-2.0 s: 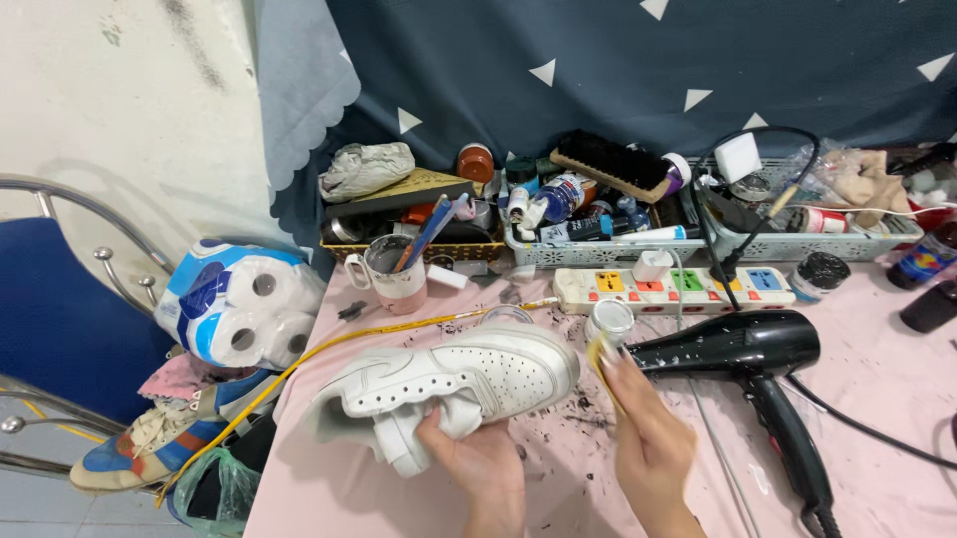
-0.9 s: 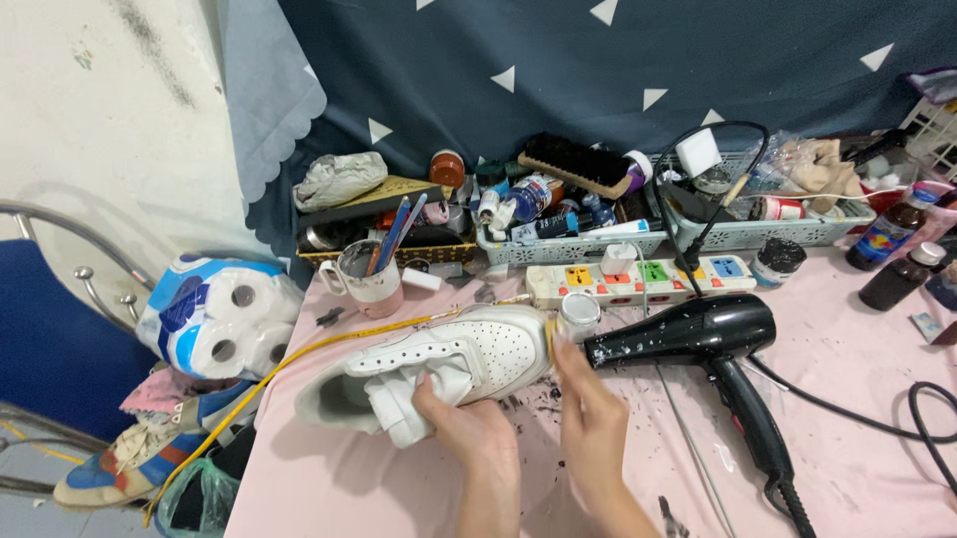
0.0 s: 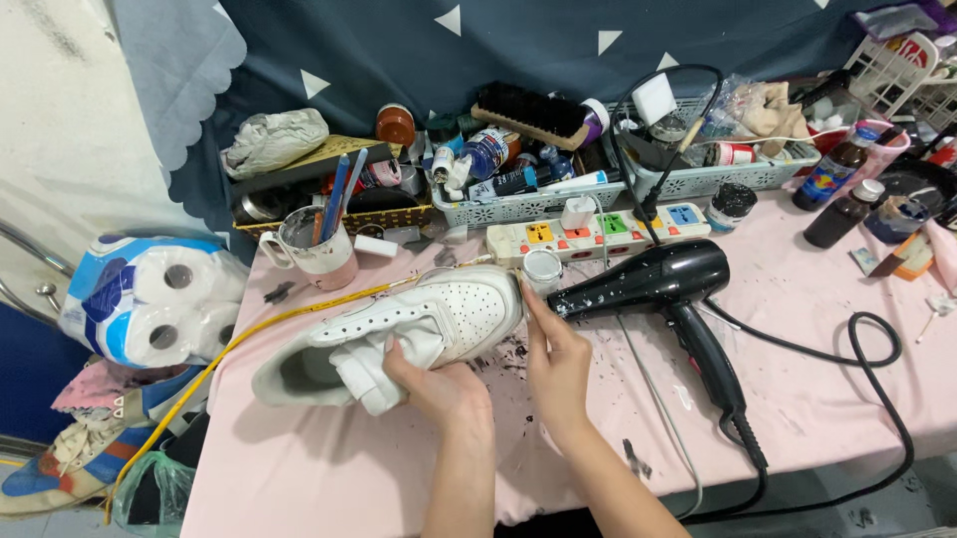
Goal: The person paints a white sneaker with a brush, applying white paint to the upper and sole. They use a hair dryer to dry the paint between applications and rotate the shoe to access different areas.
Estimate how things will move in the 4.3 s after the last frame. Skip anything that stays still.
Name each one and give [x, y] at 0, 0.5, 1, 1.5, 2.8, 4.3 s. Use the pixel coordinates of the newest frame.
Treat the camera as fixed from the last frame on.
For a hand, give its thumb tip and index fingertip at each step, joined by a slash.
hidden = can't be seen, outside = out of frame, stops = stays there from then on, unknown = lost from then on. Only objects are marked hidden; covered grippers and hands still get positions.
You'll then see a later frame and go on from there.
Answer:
white sneaker: [395, 336] [399, 340] [399, 345] [403, 345] [378, 350] [377, 356]
small yellow sponge: [522, 287] [523, 284] [525, 284] [501, 305] hidden hidden
black hair dryer: [665, 282] [665, 282] [665, 282] [665, 282] [665, 282] [734, 279]
left hand: [385, 346]/[386, 321] [387, 351]/[392, 323] [388, 364]/[391, 331] [401, 365]/[405, 332] [368, 371]/[370, 329] [376, 374]/[380, 340]
right hand: [535, 324]/[531, 289] [542, 330]/[537, 291] [547, 333]/[540, 299] [552, 333]/[517, 305] [522, 308]/[531, 260] [713, 356]/[725, 361]

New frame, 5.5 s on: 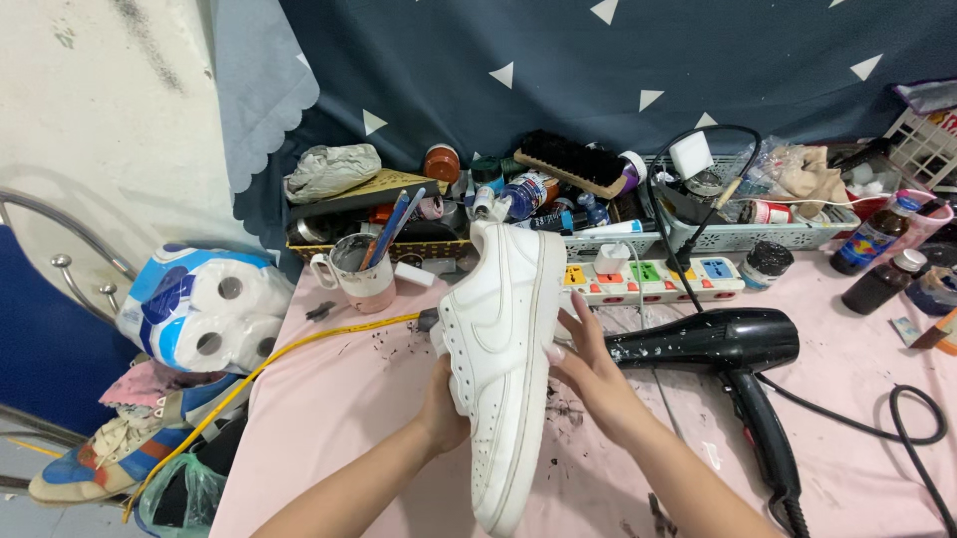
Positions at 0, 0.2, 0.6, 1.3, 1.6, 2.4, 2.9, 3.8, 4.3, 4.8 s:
white sneaker: [501, 366] [506, 366] [560, 369] [511, 374] [497, 374] [515, 360] [488, 355] stops
long light-blue paintbrush: [401, 226] [401, 226] [401, 226] [401, 226] [401, 226] [401, 226] [401, 226] [365, 164] [360, 125] [362, 132]
dark blue paintbrush: [389, 229] [389, 229] [389, 229] [389, 229] [389, 229] [389, 229] [389, 229] [378, 167] [360, 170] hidden
black paintbrush with tan tip: hidden hidden hidden hidden hidden hidden hidden [355, 167] [334, 179] [361, 181]
left hand: [455, 354]/[504, 348] [457, 373]/[504, 370] [461, 349]/[484, 342] [451, 332]/[453, 313] [406, 289]/[379, 263] [376, 278]/[329, 223] [391, 268]/[334, 231] [367, 218]/[355, 200] [358, 226]/[344, 205] [354, 230]/[333, 211]
right hand: [556, 350]/[580, 299] [542, 363]/[546, 328] [595, 352]/[559, 358] [543, 351]/[530, 347] [533, 362]/[540, 335] [541, 333]/[552, 309] [385, 259]/[396, 240] [375, 212]/[381, 195] [369, 153]/[380, 148] [373, 155]/[387, 155]

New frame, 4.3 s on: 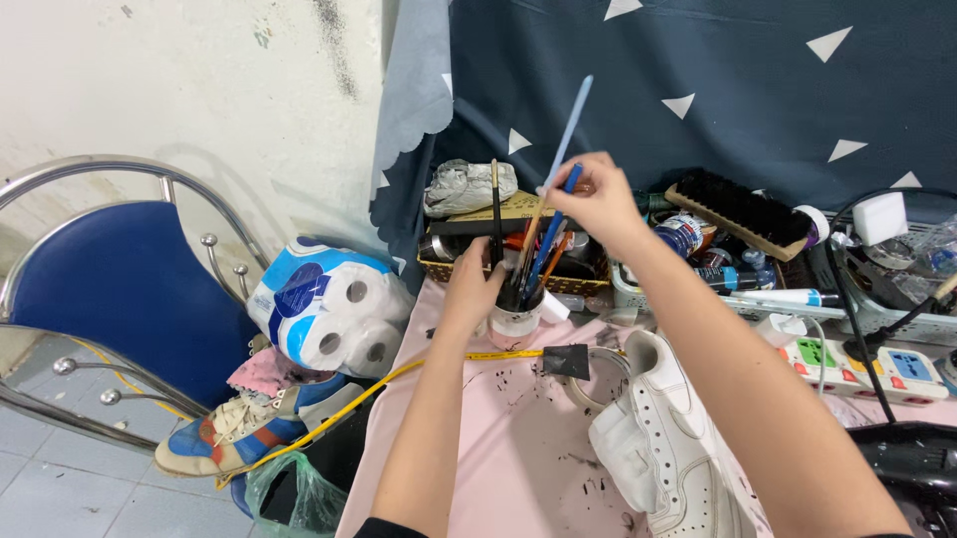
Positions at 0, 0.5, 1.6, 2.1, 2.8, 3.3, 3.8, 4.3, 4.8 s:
long light-blue paintbrush: [555, 172] [592, 192] [903, 424] outside outside [825, 436] [838, 439] [894, 459] outside
small jar of white paint: [749, 397] [749, 397] [749, 397] [749, 397] [749, 397] [749, 398] [756, 402] [772, 423] [768, 431]
dark blue paintbrush: [555, 224] hidden [625, 242] stops
black paintbrush with tan tip: [496, 217] [525, 224] stops
left hand: [503, 264]/[492, 240] [500, 269]/[480, 245] [634, 382]/[630, 374] [609, 383]/[609, 384] [605, 389]/[604, 388] [606, 388]/[604, 388] [602, 383]/[602, 384] [609, 385]/[603, 376] [628, 401]/[605, 378]
right hand: [544, 197]/[554, 192] [569, 209]/[584, 209] [790, 414]/[794, 419] [864, 407]/[830, 437] [866, 418]/[831, 409] [722, 412]/[776, 405] [727, 420]/[781, 408] [747, 448]/[811, 437] [894, 411]/[847, 400]

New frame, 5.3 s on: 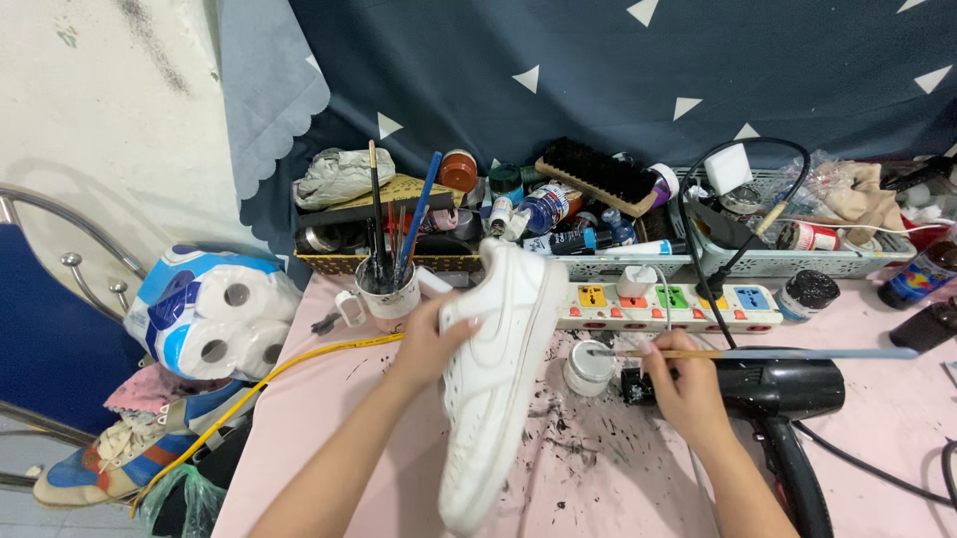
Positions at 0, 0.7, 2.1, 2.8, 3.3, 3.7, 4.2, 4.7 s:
white sneaker: [498, 374] [507, 357] [496, 356] [504, 358] [519, 366] [514, 360] [504, 361] [503, 360]
long light-blue paintbrush: [736, 354] [747, 332] [754, 349] [760, 340] [644, 250] [747, 284] [675, 306] [734, 311]
left hand: [475, 324]/[477, 305] [513, 315]/[508, 296] [499, 308]/[496, 297] [512, 316]/[492, 279] [535, 329]/[497, 284] [517, 312]/[477, 276] [523, 320]/[473, 274] [518, 322]/[479, 273]
right hand: [645, 350]/[649, 357] [650, 337]/[649, 354] [676, 340]/[669, 354] [684, 329]/[674, 345] [592, 299]/[600, 305] [675, 295]/[669, 307] [604, 322]/[608, 327] [673, 309]/[663, 324]

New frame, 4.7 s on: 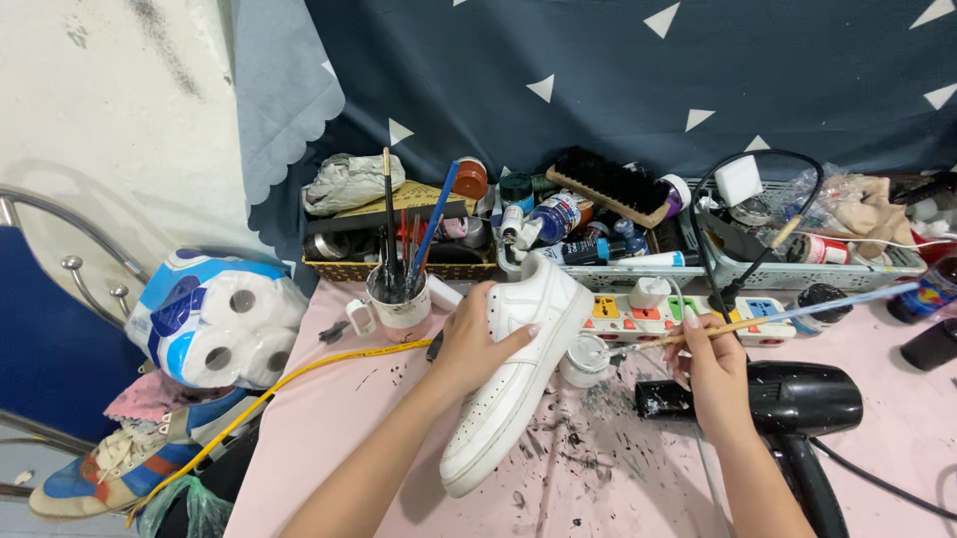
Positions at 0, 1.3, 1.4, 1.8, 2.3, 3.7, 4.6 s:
long light-blue paintbrush: [751, 323] [694, 368] [705, 373] [671, 468] [712, 436] [712, 445] [666, 477]
right hand: [688, 320]/[678, 335] [606, 376]/[615, 387] [608, 378]/[614, 386] [584, 423]/[603, 419] [613, 386]/[631, 391] [624, 388]/[642, 390] [584, 429]/[600, 430]

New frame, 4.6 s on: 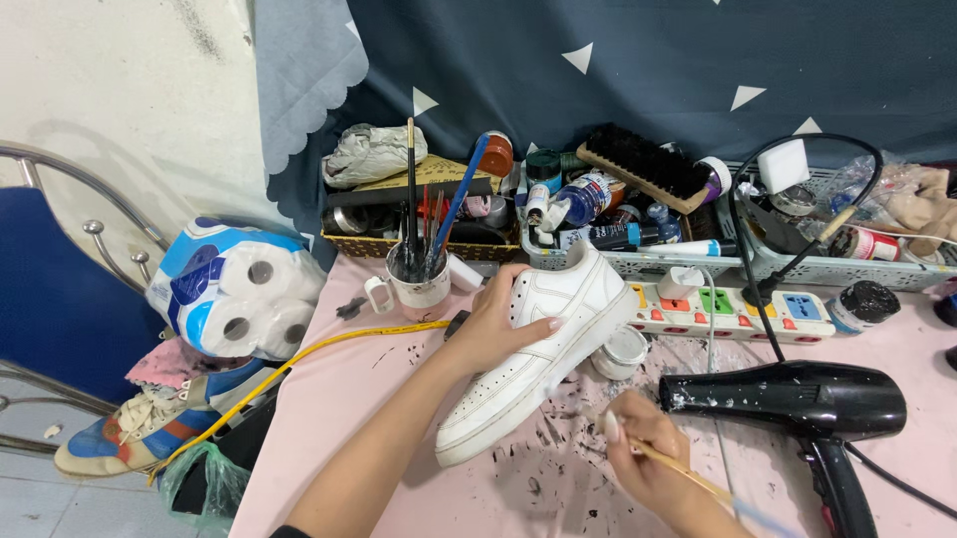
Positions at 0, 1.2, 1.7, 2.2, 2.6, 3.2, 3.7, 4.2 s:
long light-blue paintbrush: [697, 480] [724, 450] [762, 430] [721, 428] [621, 519] [637, 519] [714, 475] [730, 449]
right hand: [611, 424]/[628, 427] [644, 385]/[667, 392] [657, 375]/[672, 380] [604, 413]/[614, 422] [577, 472]/[599, 482] [582, 469]/[601, 485] [630, 422]/[647, 429] [616, 417]/[628, 425]

